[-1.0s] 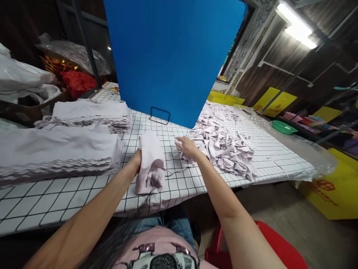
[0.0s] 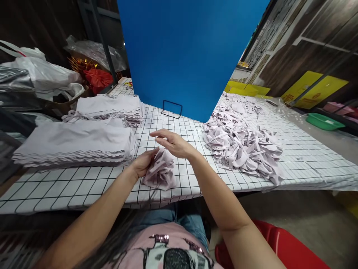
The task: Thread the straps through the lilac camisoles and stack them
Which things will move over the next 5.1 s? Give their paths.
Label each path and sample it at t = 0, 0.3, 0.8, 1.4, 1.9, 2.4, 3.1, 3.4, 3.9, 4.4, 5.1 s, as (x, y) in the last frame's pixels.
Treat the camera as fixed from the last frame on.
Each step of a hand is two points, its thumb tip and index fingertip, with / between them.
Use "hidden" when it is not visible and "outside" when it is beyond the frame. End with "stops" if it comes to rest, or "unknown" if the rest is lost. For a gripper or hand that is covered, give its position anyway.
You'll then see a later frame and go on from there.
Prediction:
lilac camisole: (160, 169) (161, 170) (172, 162) (175, 169) (173, 166) (177, 159) (179, 163) (173, 158) (179, 154) (187, 149) (177, 141)
left hand: (162, 149)/(165, 154) (159, 152)/(155, 148) (158, 141)/(163, 146) (168, 163)/(167, 157) (159, 146)/(161, 144) (159, 144)/(159, 143) (177, 143)/(173, 146) (177, 131)/(171, 136) (143, 113)/(137, 116) unknown
right hand: (159, 140)/(151, 137) (172, 165)/(169, 155) (184, 135)/(182, 143) (190, 143)/(190, 149) (189, 143)/(187, 144) (193, 139)/(192, 148) (188, 138)/(188, 140) (174, 150)/(174, 148) (228, 159)/(224, 162) (228, 144)/(225, 148) (222, 142)/(229, 139)

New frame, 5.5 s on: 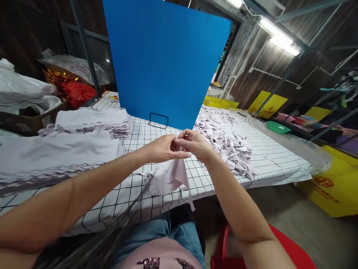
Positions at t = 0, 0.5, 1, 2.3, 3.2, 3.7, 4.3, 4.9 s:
lilac camisole: (169, 174) (167, 132) (159, 119) (160, 176) (161, 175) (160, 178) (161, 176) (162, 175)
left hand: (182, 150)/(177, 147) (163, 84)/(167, 93) (140, 92)/(138, 92) (177, 181)/(182, 178) (187, 174)/(191, 166) (188, 173)/(190, 168) (188, 173)/(190, 166) (186, 161)/(185, 164)
right hand: (177, 139)/(183, 138) (182, 157)/(177, 153) (207, 126)/(205, 129) (194, 178)/(193, 177) (189, 152)/(184, 148) (182, 159)/(187, 161) (201, 169)/(197, 174) (190, 155)/(188, 155)

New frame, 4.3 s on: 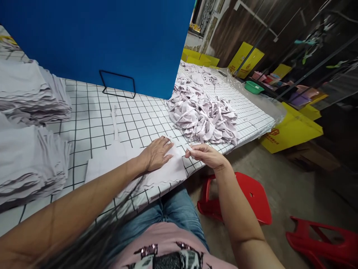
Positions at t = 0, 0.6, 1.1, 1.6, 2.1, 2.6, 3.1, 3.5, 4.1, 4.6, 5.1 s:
left hand: (172, 155)/(174, 145) (169, 143)/(168, 146) (162, 144)/(162, 146) (158, 156)/(155, 155) (158, 154)/(156, 157) (157, 154)/(156, 158) (157, 155)/(156, 158) (158, 155)/(157, 157) (161, 154)/(159, 158) (160, 154)/(159, 148) (170, 164)/(170, 149)
right hand: (190, 152)/(185, 156) (173, 135)/(170, 134) (165, 140)/(165, 141) (161, 149)/(162, 152) (158, 150)/(159, 152) (159, 151)/(160, 154) (159, 152)/(161, 154) (159, 151)/(160, 153) (162, 152)/(162, 155) (163, 126)/(162, 126) (159, 123)/(165, 126)

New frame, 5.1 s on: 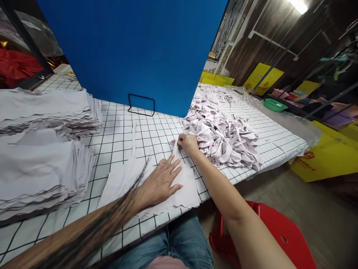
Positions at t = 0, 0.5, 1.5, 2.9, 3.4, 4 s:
left hand: (182, 186)/(183, 168) (183, 185)/(184, 168) (130, 152)/(130, 154) (129, 151)/(129, 144) (129, 150)/(128, 144) (127, 147)/(130, 145)
right hand: (174, 140)/(180, 144) (181, 161)/(179, 149) (129, 139)/(131, 140) (128, 157)/(137, 157) (131, 150)/(140, 153) (135, 149)/(141, 149)

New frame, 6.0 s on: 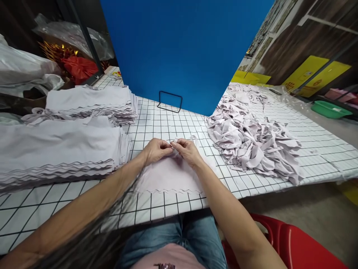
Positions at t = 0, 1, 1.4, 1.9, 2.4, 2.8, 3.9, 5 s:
left hand: (174, 150)/(170, 154) (166, 163)/(164, 161) (167, 163)/(164, 161) (166, 162)/(163, 165) (165, 162)/(162, 165) (164, 162)/(161, 165) (164, 163)/(162, 165) (167, 162)/(164, 164)
right hand: (172, 142)/(177, 149) (169, 153)/(170, 156) (169, 153)/(170, 156) (166, 157)/(167, 159) (166, 157)/(167, 160) (166, 157)/(167, 160) (167, 159)/(168, 161) (179, 158)/(183, 158)

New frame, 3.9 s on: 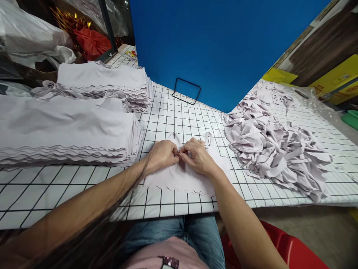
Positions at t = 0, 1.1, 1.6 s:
left hand: (176, 158)/(174, 160) (180, 157)/(177, 159) (180, 158)/(178, 152)
right hand: (181, 154)/(182, 157) (192, 155)/(197, 155) (175, 122)/(173, 123)

